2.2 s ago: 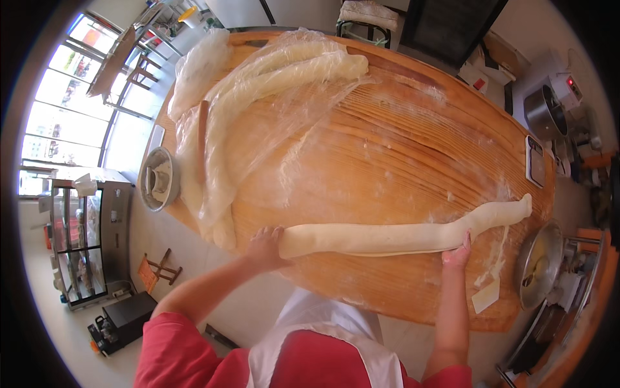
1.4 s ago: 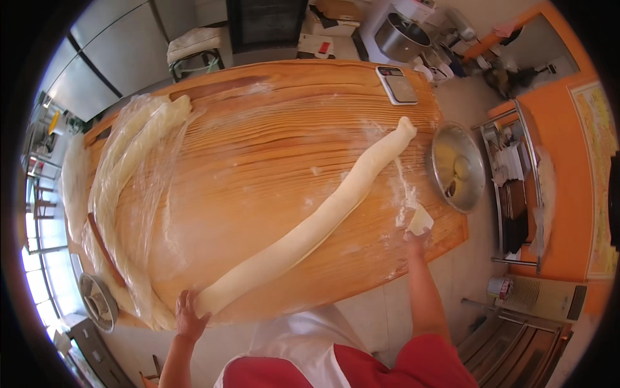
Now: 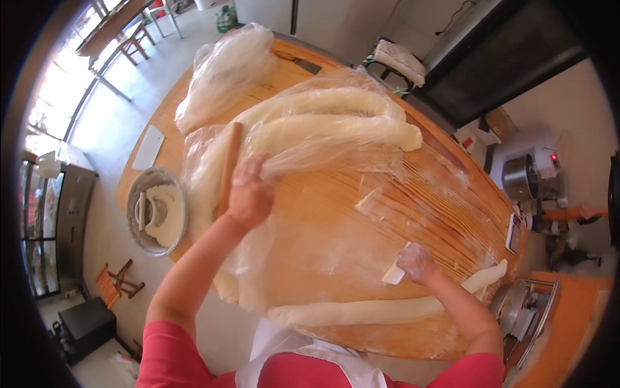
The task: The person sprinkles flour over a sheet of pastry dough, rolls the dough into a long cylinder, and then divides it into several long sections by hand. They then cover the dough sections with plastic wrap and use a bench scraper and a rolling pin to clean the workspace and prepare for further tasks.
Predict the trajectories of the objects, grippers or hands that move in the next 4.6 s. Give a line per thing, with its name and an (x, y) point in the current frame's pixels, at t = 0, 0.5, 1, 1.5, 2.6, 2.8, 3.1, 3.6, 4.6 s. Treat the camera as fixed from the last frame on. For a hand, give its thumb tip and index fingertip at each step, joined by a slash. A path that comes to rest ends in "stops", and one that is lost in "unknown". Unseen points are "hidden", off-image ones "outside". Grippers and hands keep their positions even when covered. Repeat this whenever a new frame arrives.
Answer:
long dough roll: (242, 126) (242, 126) (242, 126) (242, 126) (242, 126) (242, 126) (242, 126) (242, 126) (232, 133)
clear plastic wrap sheet: (281, 155) (304, 124) (302, 138) (277, 152) (288, 154) (281, 154) (277, 164) (276, 157) (412, 200)
white plastic bench scraper: (395, 272) (413, 239) (433, 218) (312, 217) (348, 192) (406, 276) (407, 260) (401, 258) hidden
wooden rolling pin: (230, 167) (230, 167) (230, 167) (230, 167) (230, 167) (230, 167) (230, 167) (227, 163) (446, 227)
left hand: (271, 184)/(278, 175) (330, 135)/(343, 114) (327, 190)/(338, 163) (245, 257)/(247, 237) (248, 272)/(252, 252) (238, 267)/(240, 252) (264, 284)/(273, 274) (241, 207)/(231, 204) (234, 237)/(216, 218)
right hand: (395, 262)/(394, 260) (407, 239)/(410, 240) (435, 221)/(434, 220) (322, 228)/(323, 228) (352, 202)/(351, 202) (408, 276)/(404, 271) (411, 269)/(411, 250) (243, 186)/(253, 165) (438, 228)/(455, 223)

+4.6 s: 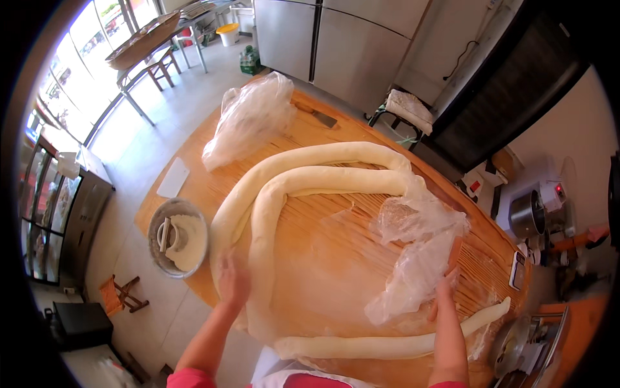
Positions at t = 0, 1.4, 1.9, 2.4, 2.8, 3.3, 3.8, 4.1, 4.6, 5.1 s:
long dough roll: (254, 178) (432, 239) (373, 236) (341, 239) (367, 241) (396, 218) (397, 235) (387, 245) (412, 251) (412, 251)
long dough roll: (281, 186) (281, 186) (281, 186) (281, 186) (281, 186) (281, 186) (281, 186) (281, 186) (273, 196) (338, 243)
clear plastic wrap sheet: (417, 247) (416, 246) (416, 246) (428, 270) (409, 283) stops
wooden rolling pin: (449, 272) hidden (459, 305) stops
left hand: (248, 272)/(233, 253) (320, 334)/(328, 318) (349, 259)/(354, 258) (319, 279)/(331, 270) (290, 341)/(315, 329) (399, 216)/(397, 207) (330, 340)/(320, 313) (324, 318)/(320, 306) (275, 235)/(245, 212) (302, 272)/(311, 249)
right hand: (440, 272)/(458, 267) (419, 275)/(412, 248) (384, 257)/(377, 251) (452, 234)/(451, 225) (374, 171)/(359, 170) (483, 246)/(488, 241) (361, 251)/(352, 234) (384, 237)/(380, 236) (339, 198)/(330, 174) (374, 198)/(361, 172)

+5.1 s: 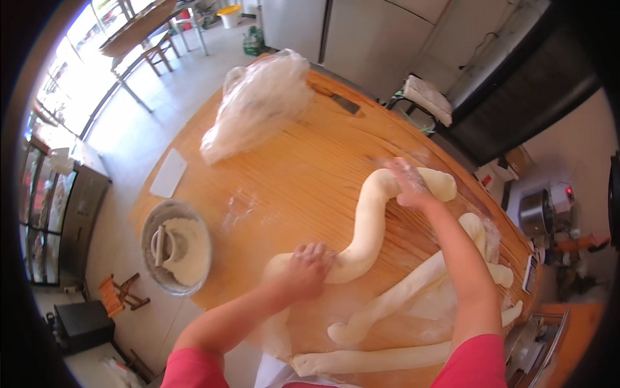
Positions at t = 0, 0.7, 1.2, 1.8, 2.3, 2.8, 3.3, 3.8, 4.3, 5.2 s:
long dough roll: (363, 247) (302, 205) (302, 203) (343, 199) (335, 150) (304, 228) (293, 236) (354, 217) (364, 223) (363, 231)
left hand: (321, 279)/(331, 253) (281, 268)/(258, 236) (287, 334)/(265, 308) (345, 219)/(341, 179) (322, 196)/(317, 157) (274, 307)/(244, 281) (273, 316)/(260, 298) (294, 266)/(282, 231) (268, 310)/(270, 284) (275, 332)/(282, 309)
right hand: (400, 195)/(387, 165) (389, 185)/(382, 167) (270, 289)/(267, 258) (418, 188)/(427, 161) (427, 211)/(439, 192) (315, 335)/(315, 326) (330, 203)/(332, 190) (360, 248)/(349, 243) (291, 341)/(282, 334) (414, 176)/(429, 163)

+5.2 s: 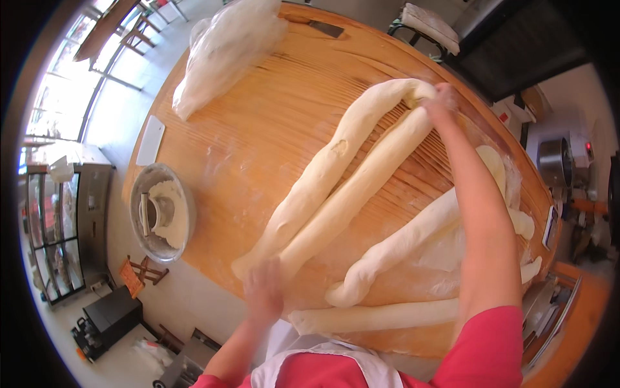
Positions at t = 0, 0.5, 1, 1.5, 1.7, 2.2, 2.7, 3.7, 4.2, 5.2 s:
long dough roll: (407, 315) (455, 310) (472, 301) (478, 300) (474, 300) (471, 322) (467, 331) (495, 312) (476, 309) (464, 313)
left hand: (274, 288)/(276, 264) (343, 314)/(347, 289) (393, 321)/(404, 293) (418, 309)/(428, 286) (410, 316)/(421, 301) (420, 338)/(435, 315) (426, 345)/(423, 331) (500, 308)/(495, 294) (446, 332)/(461, 318) (358, 306)/(361, 284)
right hand: (414, 103)/(430, 89) (433, 310)/(448, 299) (503, 276)/(505, 260) (492, 294)/(501, 278) (482, 294)/(489, 277) (474, 316)/(478, 301) (471, 314)/(474, 302) (396, 327)/(408, 310) (430, 334)/(441, 325) (481, 311)/(484, 300)

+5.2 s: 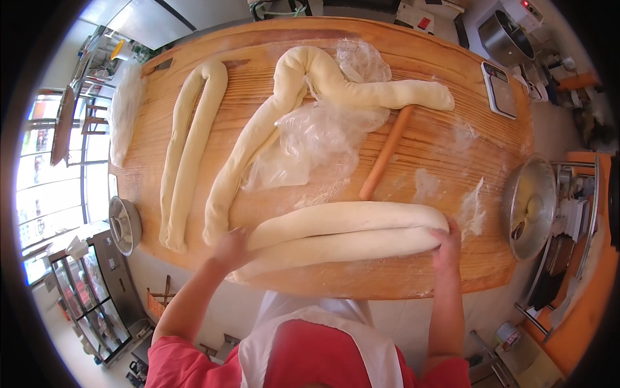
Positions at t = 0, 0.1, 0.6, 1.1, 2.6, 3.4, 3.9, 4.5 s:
long dough roll: (344, 233) (345, 234) (323, 240) (326, 237) (163, 216) (170, 145) (176, 148) (171, 152)
left hand: (256, 252)/(253, 230) (258, 254)/(256, 236) (249, 278)/(237, 270) (240, 296)/(239, 281) (105, 250)/(139, 233) (154, 210)/(159, 204) (149, 210)/(161, 199) (170, 223)/(164, 219)
right hand: (429, 231)/(434, 215) (425, 227)/(432, 215) (412, 237)/(431, 216) (245, 270)/(238, 259) (189, 120)/(207, 71) (190, 119)/(206, 110) (199, 75)/(196, 62) (181, 77)/(171, 71)

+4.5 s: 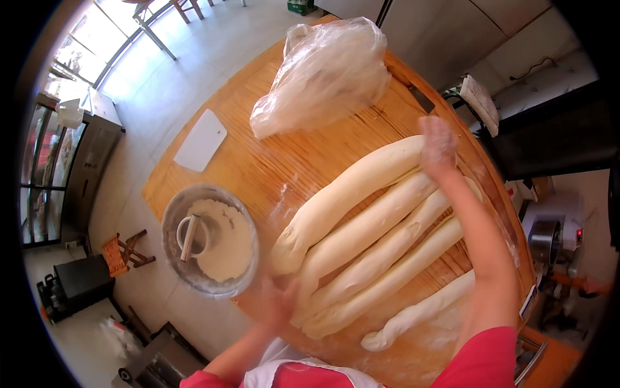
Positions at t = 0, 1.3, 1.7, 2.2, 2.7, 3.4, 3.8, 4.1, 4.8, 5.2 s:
long dough roll: (354, 202) (381, 191) (360, 210) stops
clear plastic wrap sheet: (446, 325) (446, 325) (473, 303) (545, 338) hidden hidden (550, 334) (404, 243) (396, 228) (405, 220)
left hand: (293, 280)/(274, 260) (309, 288)/(315, 271) (366, 325)/(381, 315) (463, 316)/(469, 292) unknown
right hand: (427, 141)/(424, 121) (405, 294)/(423, 281) (471, 305)/(479, 300) (559, 350)/(556, 350) unknown

